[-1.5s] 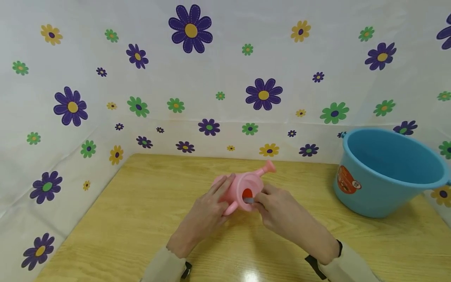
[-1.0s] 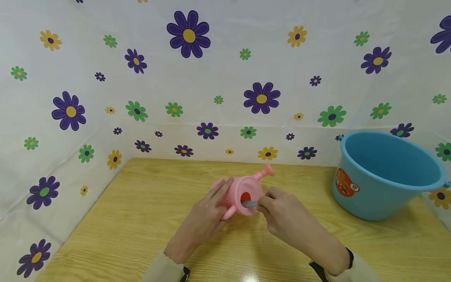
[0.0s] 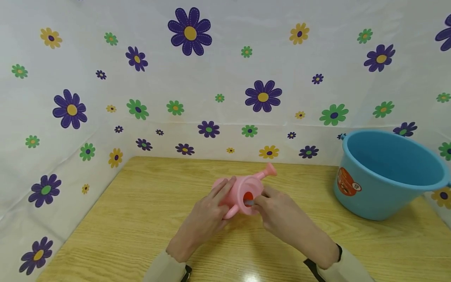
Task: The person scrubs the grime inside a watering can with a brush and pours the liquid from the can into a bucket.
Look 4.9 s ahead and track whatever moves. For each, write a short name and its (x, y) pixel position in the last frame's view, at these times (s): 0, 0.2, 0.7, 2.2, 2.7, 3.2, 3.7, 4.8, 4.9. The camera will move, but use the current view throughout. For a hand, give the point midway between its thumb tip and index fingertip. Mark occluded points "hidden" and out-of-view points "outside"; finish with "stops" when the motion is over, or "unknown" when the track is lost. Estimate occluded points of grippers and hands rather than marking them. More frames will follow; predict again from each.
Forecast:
left hand: (228, 202) (229, 202) (229, 202) (228, 201) (228, 201) (226, 205) (227, 204) (224, 205) (221, 209)

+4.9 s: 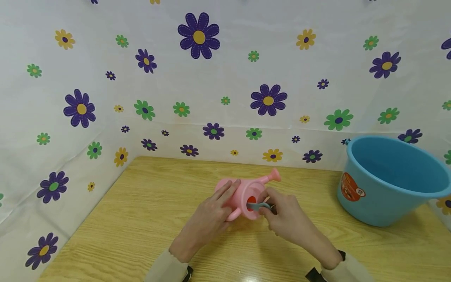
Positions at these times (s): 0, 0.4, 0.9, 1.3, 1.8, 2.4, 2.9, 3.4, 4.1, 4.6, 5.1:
right hand: (250, 205) (250, 206) (257, 204) (260, 202) (252, 203) (246, 206) (257, 203) (260, 202) (250, 202) (247, 201) (254, 201)

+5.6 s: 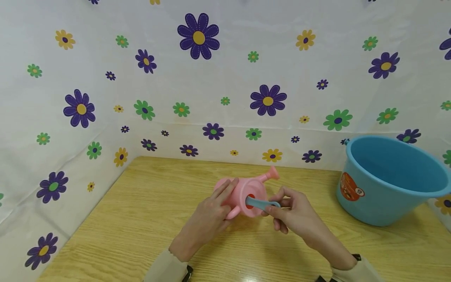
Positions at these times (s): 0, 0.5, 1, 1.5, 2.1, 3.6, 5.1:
right hand: (260, 202) (259, 200) (251, 199) (249, 201) (246, 203) (259, 203) (248, 204)

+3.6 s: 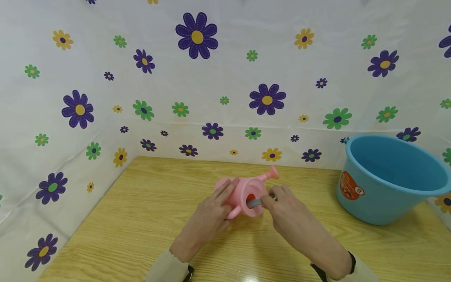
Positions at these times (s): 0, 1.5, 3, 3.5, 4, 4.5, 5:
right hand: (258, 203) (248, 203) (246, 198) (252, 197) (246, 200) (242, 199) (246, 200)

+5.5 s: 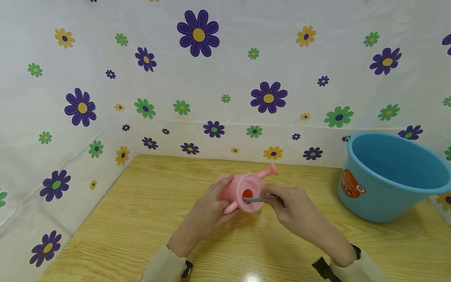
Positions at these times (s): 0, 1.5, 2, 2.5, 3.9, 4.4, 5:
right hand: (253, 196) (242, 200) (246, 197) (254, 196) (248, 193) stops

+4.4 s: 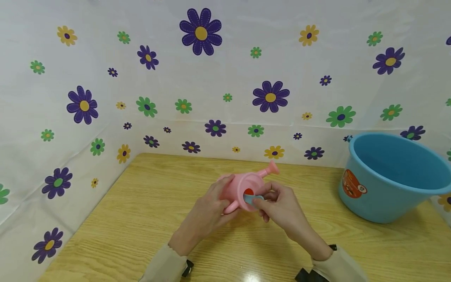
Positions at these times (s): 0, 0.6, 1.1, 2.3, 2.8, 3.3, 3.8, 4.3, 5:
right hand: (245, 195) (248, 193) (256, 192) (248, 190) (247, 191) (246, 191) (252, 192) (258, 193) (250, 196)

